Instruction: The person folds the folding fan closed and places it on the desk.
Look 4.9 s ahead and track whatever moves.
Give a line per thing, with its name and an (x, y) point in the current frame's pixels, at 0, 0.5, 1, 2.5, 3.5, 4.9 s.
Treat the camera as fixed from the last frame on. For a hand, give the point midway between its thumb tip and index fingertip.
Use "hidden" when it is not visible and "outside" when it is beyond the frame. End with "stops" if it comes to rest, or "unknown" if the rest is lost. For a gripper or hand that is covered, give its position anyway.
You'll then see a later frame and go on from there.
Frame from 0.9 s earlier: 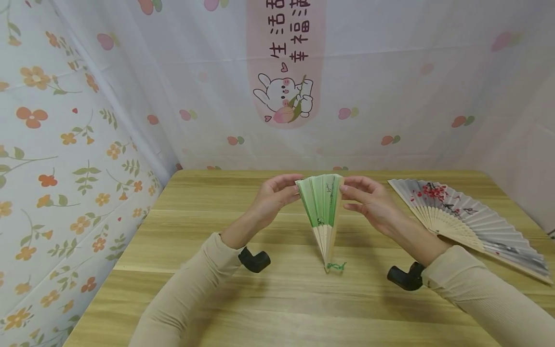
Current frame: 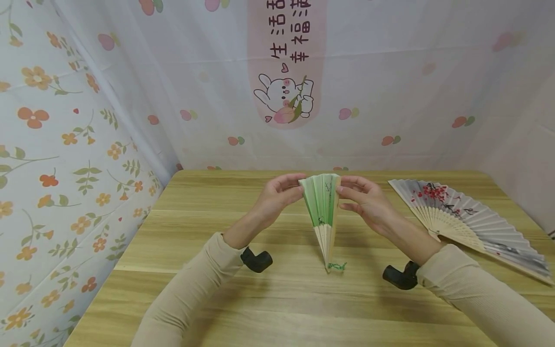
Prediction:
right hand: (341, 184) (335, 185) (335, 184) (329, 187) (326, 188) (325, 189)

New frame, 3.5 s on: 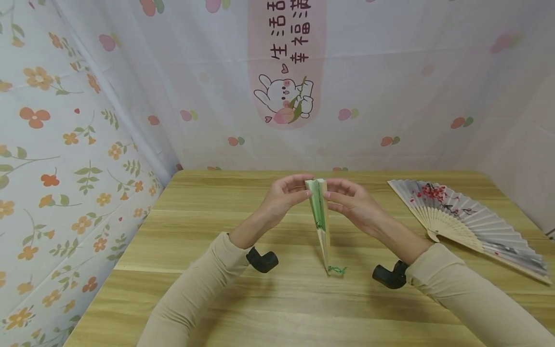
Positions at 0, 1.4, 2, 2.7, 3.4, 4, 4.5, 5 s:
green folding fan: (319, 219) (318, 221) (311, 222) (294, 221) (286, 221) (283, 225) (283, 230) (284, 231)
left hand: (316, 185) (314, 185) (308, 183) (291, 180) (280, 184) (278, 192) (278, 201) (280, 202)
right hand: (326, 188) (324, 188) (317, 187) (301, 184) (291, 187) (287, 197) (288, 203) (290, 205)

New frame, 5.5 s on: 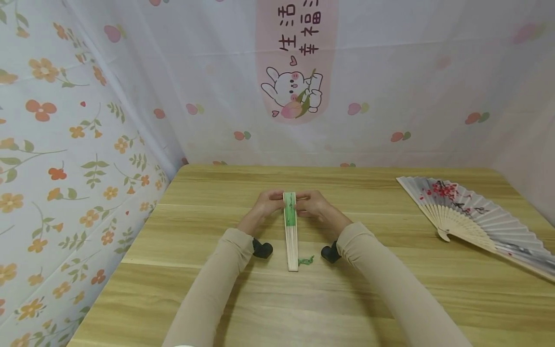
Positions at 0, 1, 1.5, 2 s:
left hand: (287, 198) (291, 191) (320, 193) (359, 208)
right hand: (297, 202) (316, 200) (348, 197) (404, 201)

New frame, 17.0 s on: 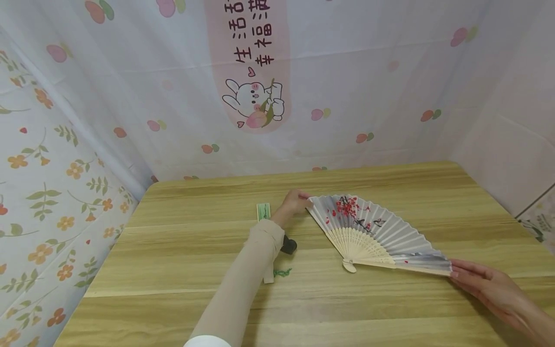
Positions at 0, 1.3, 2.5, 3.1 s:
gray folding fan with red blossoms: (373, 233) (372, 236) (361, 224) (346, 214)
left hand: (314, 203) (310, 206) (288, 207) (274, 204)
right hand: (457, 270) (463, 263) (453, 253) (440, 244)

